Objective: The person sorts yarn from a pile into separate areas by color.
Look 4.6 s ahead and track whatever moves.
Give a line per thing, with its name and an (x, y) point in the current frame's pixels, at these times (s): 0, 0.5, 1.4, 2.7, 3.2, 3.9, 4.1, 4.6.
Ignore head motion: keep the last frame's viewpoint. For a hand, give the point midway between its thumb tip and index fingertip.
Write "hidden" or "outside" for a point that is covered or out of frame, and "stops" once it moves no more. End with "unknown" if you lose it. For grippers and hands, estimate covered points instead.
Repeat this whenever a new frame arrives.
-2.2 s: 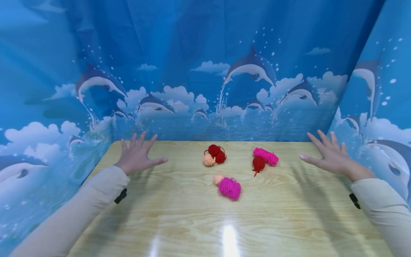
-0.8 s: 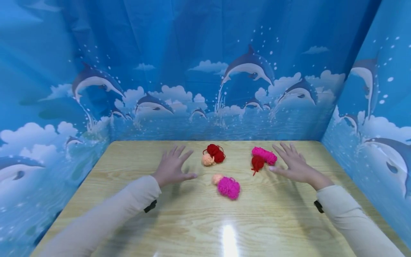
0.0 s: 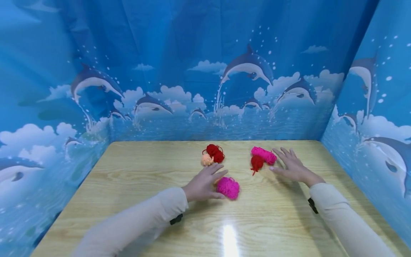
long hot pink yarn skein: (264, 155) (264, 155) (264, 154) (263, 153) (266, 151) (280, 154) (284, 158) (290, 172)
left hand: (226, 185) (233, 190) stops
right hand: (271, 158) (270, 157) (265, 154) (264, 154) (268, 152) (282, 155) (286, 160) (291, 173)

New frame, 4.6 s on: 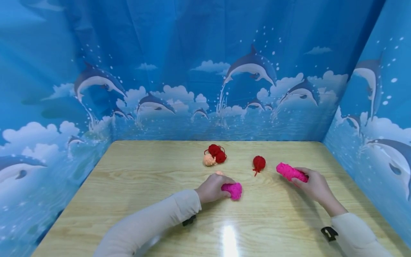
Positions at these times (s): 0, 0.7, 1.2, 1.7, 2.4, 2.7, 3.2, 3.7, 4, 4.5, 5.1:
long hot pink yarn skein: (292, 173) (281, 187) (277, 190) stops
right hand: (293, 174) (282, 188) (278, 191) (278, 191) (279, 183) (278, 169) (267, 160) (260, 159) stops

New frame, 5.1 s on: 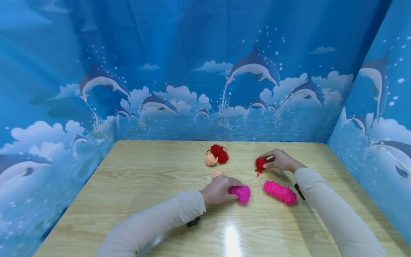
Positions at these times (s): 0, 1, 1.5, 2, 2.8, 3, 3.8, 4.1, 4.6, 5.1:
short magenta yarn bundle: (240, 193) (271, 204) (275, 203) (273, 204) stops
left hand: (242, 192) (273, 203) (276, 203) (275, 204) (274, 203) (271, 200) (249, 165) (236, 154) (225, 150) (222, 151)

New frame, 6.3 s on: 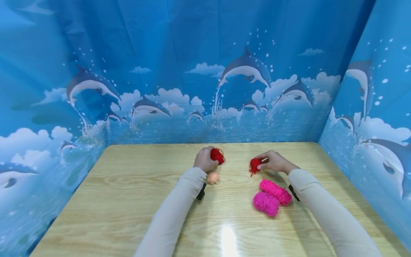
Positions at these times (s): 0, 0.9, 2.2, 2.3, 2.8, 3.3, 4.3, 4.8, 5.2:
large loose red yarn bundle: (216, 156) (218, 156) (236, 156) (239, 158) (245, 163) stops
left hand: (216, 155) (217, 156) (234, 156) (236, 158) (245, 165) (245, 165) (244, 162) (228, 154) (213, 154)

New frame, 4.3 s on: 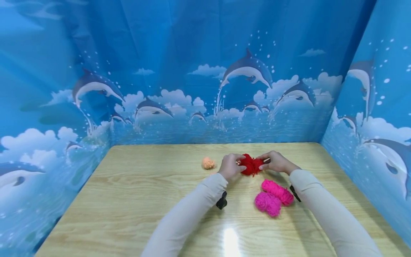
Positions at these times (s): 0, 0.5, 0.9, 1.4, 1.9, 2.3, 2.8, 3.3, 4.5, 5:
left hand: (246, 162) (230, 154) (215, 154) (209, 159) stops
right hand: (258, 163) (258, 164) (258, 163) (257, 164) (258, 164) (258, 163) (256, 160) (240, 161) (212, 177) (211, 178)

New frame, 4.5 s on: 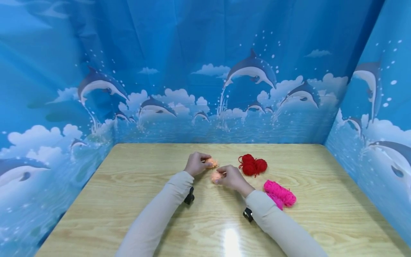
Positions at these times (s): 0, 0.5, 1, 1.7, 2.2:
small peach yarn ball: (217, 177) (216, 177) (218, 174) (224, 160) (220, 162)
right hand: (215, 176) (213, 177) (217, 174) (223, 158) (220, 159)

